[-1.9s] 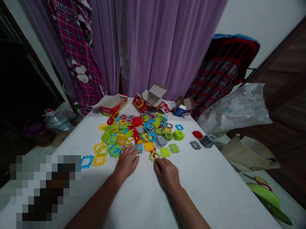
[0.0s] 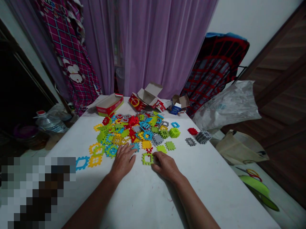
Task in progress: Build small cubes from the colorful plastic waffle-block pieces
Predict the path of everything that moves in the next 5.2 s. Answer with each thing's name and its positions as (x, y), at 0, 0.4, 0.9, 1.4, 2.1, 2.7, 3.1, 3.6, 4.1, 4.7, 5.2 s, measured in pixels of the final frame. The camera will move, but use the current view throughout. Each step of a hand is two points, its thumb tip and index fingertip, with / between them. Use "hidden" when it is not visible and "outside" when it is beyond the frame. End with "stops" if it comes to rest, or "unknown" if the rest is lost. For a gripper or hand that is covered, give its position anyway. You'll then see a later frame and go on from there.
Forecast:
lime green open-frame waffle piece: (148, 159) (171, 146) (176, 131) (175, 130) (175, 130) (175, 130) hidden hidden hidden hidden hidden
left hand: (134, 155)/(137, 151) (133, 155)/(137, 151) (133, 154)/(136, 151) (132, 155)/(135, 151) (132, 155)/(135, 151) (133, 155)/(136, 151) (133, 155)/(137, 151) (116, 146)/(120, 141) (108, 141)/(103, 136) (106, 127)/(99, 125) (114, 134)/(109, 129)
right hand: (155, 165)/(152, 157) (173, 153)/(176, 151) (179, 135)/(181, 135) (176, 134)/(179, 134) (175, 134)/(178, 134) (179, 135)/(179, 136) (160, 145)/(159, 149) (147, 153)/(147, 156) (146, 154)/(147, 157) (147, 152)/(147, 153) (147, 130)/(145, 131)

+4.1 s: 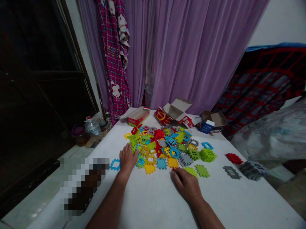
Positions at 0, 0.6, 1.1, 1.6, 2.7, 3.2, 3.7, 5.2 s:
left hand: (136, 150)/(131, 144) (134, 136)/(129, 133) (141, 144)/(136, 138) (144, 149)/(138, 140) (142, 149)/(138, 141) (143, 148)/(138, 140) (144, 147)/(138, 139) (139, 143)/(137, 137)
right hand: (173, 172)/(173, 176) (174, 170)/(173, 172) (174, 146)/(172, 147) (178, 132)/(180, 133) (172, 129)/(172, 129) (171, 132)/(168, 130) (187, 144)/(189, 142) (205, 159)/(218, 155)

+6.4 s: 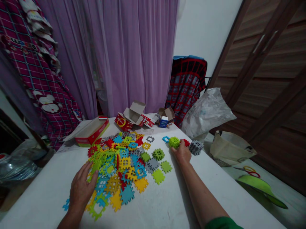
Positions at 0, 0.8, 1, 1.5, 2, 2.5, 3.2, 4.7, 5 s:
darker green stack of window pieces: (158, 155) (158, 155) (158, 155) (158, 154) (158, 154) (158, 153) (158, 153) (167, 148) (167, 148)
right hand: (173, 147)/(181, 140) (172, 153)/(175, 147) (165, 160)/(167, 151) (157, 160)/(164, 149) (158, 159)/(164, 149) (156, 156)/(163, 150) (158, 160)/(165, 156) (174, 156)/(173, 154) (174, 157)/(171, 155)

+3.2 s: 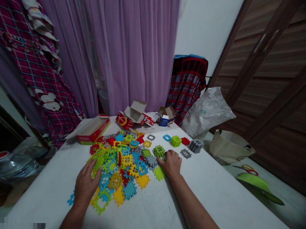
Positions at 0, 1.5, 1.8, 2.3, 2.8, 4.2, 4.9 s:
darker green stack of window pieces: (159, 151) (167, 146) stops
left hand: (99, 168)/(96, 160) (100, 168)/(97, 161) (96, 167)/(95, 159) (155, 152)/(151, 141) (169, 150)/(166, 139) (167, 152)/(164, 137) (169, 151)/(165, 137)
right hand: (159, 158)/(165, 154) (174, 154)/(173, 152) (175, 155)/(171, 153) (187, 162)/(182, 162) (191, 161)/(186, 160) stops

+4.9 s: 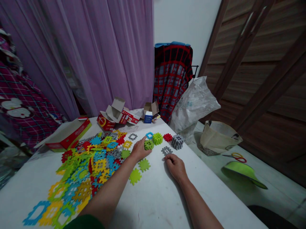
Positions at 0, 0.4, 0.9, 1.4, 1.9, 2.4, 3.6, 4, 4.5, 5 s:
left hand: (150, 150)/(146, 136) (150, 151)/(146, 136) (140, 149)/(141, 143) (148, 156)/(145, 148) (148, 157)/(146, 147) (147, 155)/(145, 148) (148, 156)/(145, 148) (148, 157)/(146, 148) (148, 157)/(145, 149) (147, 157)/(145, 150)
right hand: (168, 160)/(164, 159) (169, 160)/(164, 159) (160, 158)/(156, 152) (158, 155)/(153, 152) (157, 155)/(153, 151) (157, 155)/(152, 150) (156, 154)/(152, 151) (156, 155)/(152, 151) (157, 154)/(153, 151) (156, 157)/(153, 157)

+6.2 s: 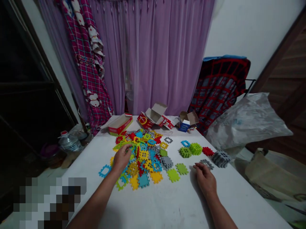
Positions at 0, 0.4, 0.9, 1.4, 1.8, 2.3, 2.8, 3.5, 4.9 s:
solid lime green waffle piece: hidden hidden (152, 147) (157, 160) (163, 162) (169, 177) (169, 176) (176, 180) (177, 178)
left hand: (131, 149)/(133, 145) (139, 142)/(142, 141) (150, 146)/(148, 148) (160, 166)/(161, 165) (160, 162)/(158, 164) (161, 177)/(161, 176) (142, 171)/(144, 168) stops
right hand: (196, 167)/(194, 164) (195, 171)/(193, 168) (193, 170)/(190, 168) (179, 168)/(176, 166) (194, 169)/(191, 167) (186, 173)/(184, 171) (173, 185)/(175, 178) (181, 190)/(181, 191) (177, 184)/(182, 186)

